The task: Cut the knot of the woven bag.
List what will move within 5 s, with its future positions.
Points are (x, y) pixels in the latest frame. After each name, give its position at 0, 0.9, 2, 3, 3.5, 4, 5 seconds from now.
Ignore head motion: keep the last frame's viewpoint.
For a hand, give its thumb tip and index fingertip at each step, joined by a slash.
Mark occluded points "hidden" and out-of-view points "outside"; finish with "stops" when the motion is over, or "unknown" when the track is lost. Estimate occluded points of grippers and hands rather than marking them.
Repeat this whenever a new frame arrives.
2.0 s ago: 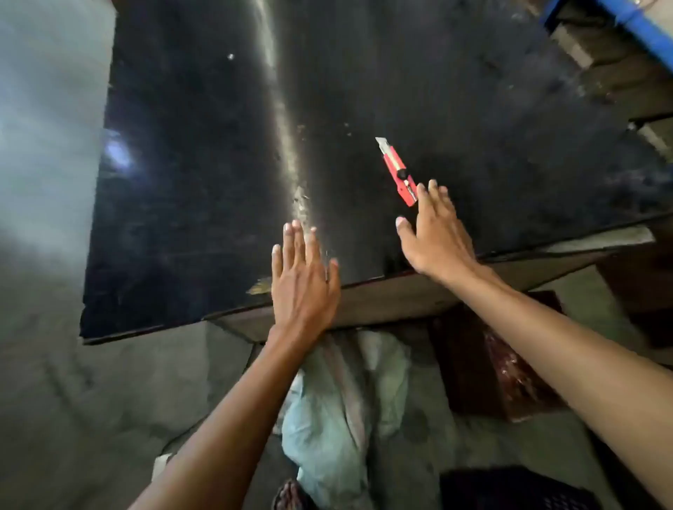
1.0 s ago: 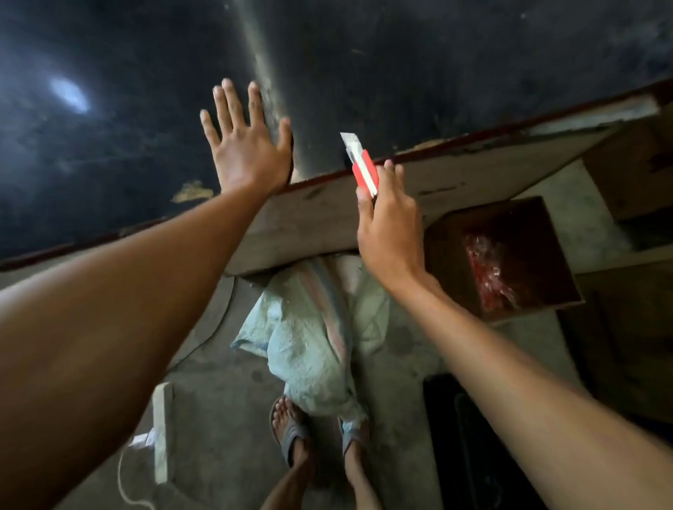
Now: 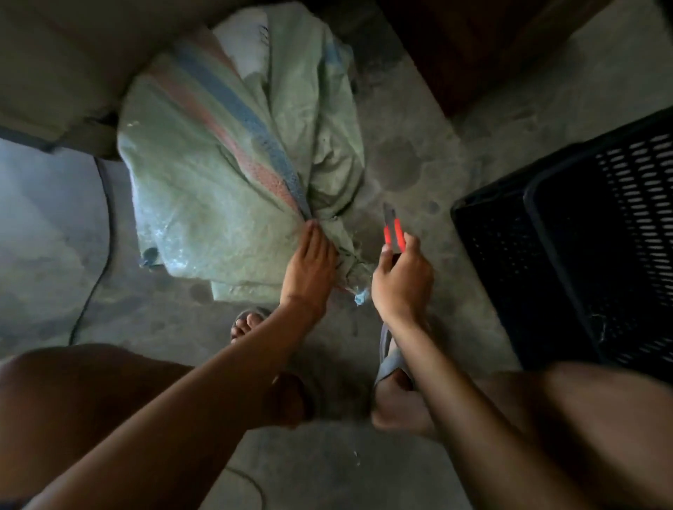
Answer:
red utility knife: (394, 234) (487, 8) (392, 121) (365, 167) (369, 151) (360, 151) (346, 133)
pale green woven bag: (242, 163) (272, 155) (266, 131) (254, 136) (250, 142) (246, 155) (243, 155)
red plastic string: hidden (390, 110) outside (242, 7) (233, 8) (228, 16) (217, 28)
left hand: (327, 281)/(331, 236) (375, 90)/(368, 132) outside outside outside/(322, 47) (275, 17)/(303, 70) (254, 30)/(280, 110)
right hand: (391, 246)/(400, 236) (461, 12)/outside (387, 123)/(379, 81) (368, 166)/(357, 120) (369, 156)/(372, 101) (365, 163)/(363, 121) (353, 147)/(347, 99)

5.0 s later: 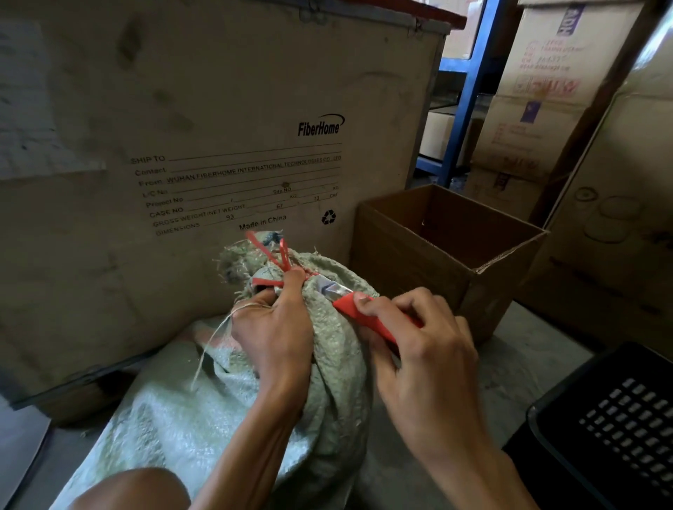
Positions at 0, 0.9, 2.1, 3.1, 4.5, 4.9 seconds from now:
red utility knife: (361, 310) (382, 315) (393, 314) (414, 322) (432, 309) (428, 318)
pale green woven bag: (237, 400) (252, 405) (255, 400) (276, 384) (268, 391) (271, 387)
red plastic string: (279, 263) (301, 265) (314, 266) (277, 253) (365, 271) (368, 270)
left hand: (300, 265)/(306, 313) (319, 263)/(321, 320) (329, 262)/(338, 313) (296, 251)/(323, 273) (352, 265)/(371, 291) (355, 263)/(366, 304)
right hand: (362, 339)/(358, 298) (379, 344)/(386, 301) (391, 339)/(398, 298) (402, 329)/(394, 309) (431, 311)/(431, 304) (422, 323)/(429, 313)

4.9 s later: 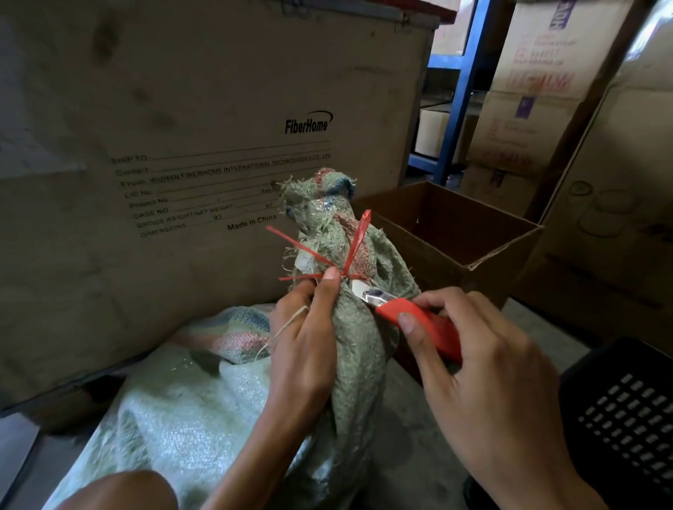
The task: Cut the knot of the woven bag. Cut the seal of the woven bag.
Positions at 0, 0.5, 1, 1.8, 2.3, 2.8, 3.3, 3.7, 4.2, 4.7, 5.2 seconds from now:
red utility knife: (409, 314) (392, 325) (496, 260) (467, 289) (453, 293) (497, 281) (476, 288) (491, 285) (467, 303) (455, 277) (384, 301)
pale green woven bag: (247, 389) (247, 395) (266, 409) (315, 423) (297, 420) (309, 434) (307, 430) (310, 428) (316, 416) (290, 405) (245, 403)
red plastic string: (343, 265) (337, 266) (404, 326) (306, 432) stops
left hand: (335, 260)/(349, 302) (328, 262)/(337, 310) (402, 326)/(393, 359) (383, 275)/(371, 294) (333, 282)/(366, 289) (379, 393)/(380, 314) (366, 326)/(380, 323) (356, 366)/(360, 343) (374, 293)/(370, 298) (326, 248)/(340, 265) (324, 253)/(338, 317)
right hand: (402, 320)/(411, 310) (374, 342)/(392, 307) (496, 264)/(487, 270) (407, 308)/(430, 305) (374, 351)/(398, 305) (426, 366)/(469, 321) (458, 316)/(472, 300) (431, 348)/(450, 285) (423, 373)/(431, 318) (452, 286)/(437, 307) (386, 312)/(376, 343)

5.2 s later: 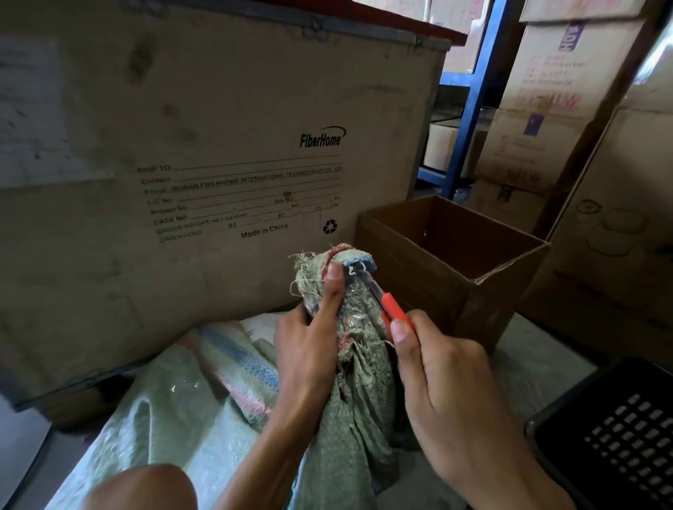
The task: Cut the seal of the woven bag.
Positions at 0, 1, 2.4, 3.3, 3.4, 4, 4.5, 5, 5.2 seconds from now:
red utility knife: (394, 312) (504, 311) (399, 286) (388, 330) (386, 334) (368, 381) (466, 331) (485, 346) (476, 362)
pale green woven bag: (258, 405) (323, 431) (281, 402) (275, 430) (276, 433) (273, 431) (319, 440) (342, 443) (345, 456)
left hand: (338, 264)/(348, 326) (381, 285)/(406, 315) (357, 286)/(323, 278) (320, 265)/(326, 285) (323, 266)/(333, 292) (301, 267)/(309, 301) (372, 283)/(391, 335) (362, 339)/(379, 352) (346, 368)/(365, 364)
right hand: (396, 323)/(385, 352) (419, 322)/(443, 326) (319, 354)/(348, 305) (374, 327)/(372, 342) (375, 330)/(367, 338) (359, 364)/(358, 372) (400, 331)/(411, 311) (432, 363)/(417, 331) (436, 377)/(411, 350)

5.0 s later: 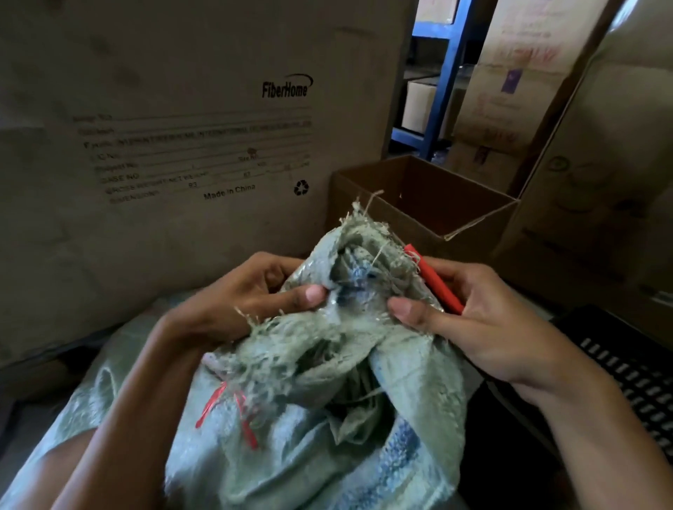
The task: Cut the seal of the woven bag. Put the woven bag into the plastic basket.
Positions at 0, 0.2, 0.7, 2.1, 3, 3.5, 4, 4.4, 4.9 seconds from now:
red utility knife: (431, 278) (422, 293) (395, 266) (404, 291) (396, 389) (386, 500) stops
pale green woven bag: (300, 389) (301, 401) (269, 387) (255, 373) (237, 412) (242, 419) (252, 377) (264, 364) (254, 378)
left hand: (321, 289)/(340, 302) (304, 318)/(323, 312) (321, 224)/(331, 330) (215, 218)/(207, 222) (255, 320)/(256, 334) (297, 305)/(293, 309) (248, 235)/(297, 256) (246, 253)/(238, 284) (291, 260)/(251, 227)
right hand: (389, 308)/(376, 278) (392, 321)/(370, 297) (349, 281)/(367, 255) (358, 340)/(385, 289) (391, 400)/(401, 387) (396, 396)/(390, 393) (346, 243)/(345, 262) (422, 242)/(411, 254) (324, 262)/(323, 259)

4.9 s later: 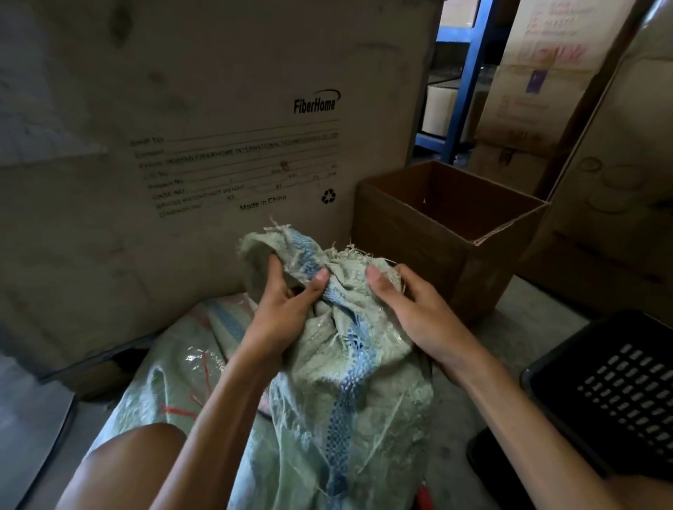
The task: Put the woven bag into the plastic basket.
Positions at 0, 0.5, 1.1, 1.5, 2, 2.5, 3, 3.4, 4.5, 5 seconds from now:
pale green woven bag: (300, 379) (300, 377) (294, 392) (296, 387) (302, 368) (276, 403) (286, 389) (289, 352) hidden hidden
left hand: (331, 268)/(291, 237) (282, 259)/(269, 259) (303, 271)/(307, 281) (272, 257)/(254, 270) (148, 245)/(154, 278) (309, 295)/(255, 273) (232, 268)/(237, 304) (298, 295)/(275, 283) unknown
right hand: (364, 270)/(360, 267) (449, 248)/(452, 250) (348, 321)/(378, 261) (393, 286)/(404, 260) (502, 255)/(479, 259) (425, 254)/(384, 252) (428, 283)/(401, 307) (356, 286)/(356, 277) unknown

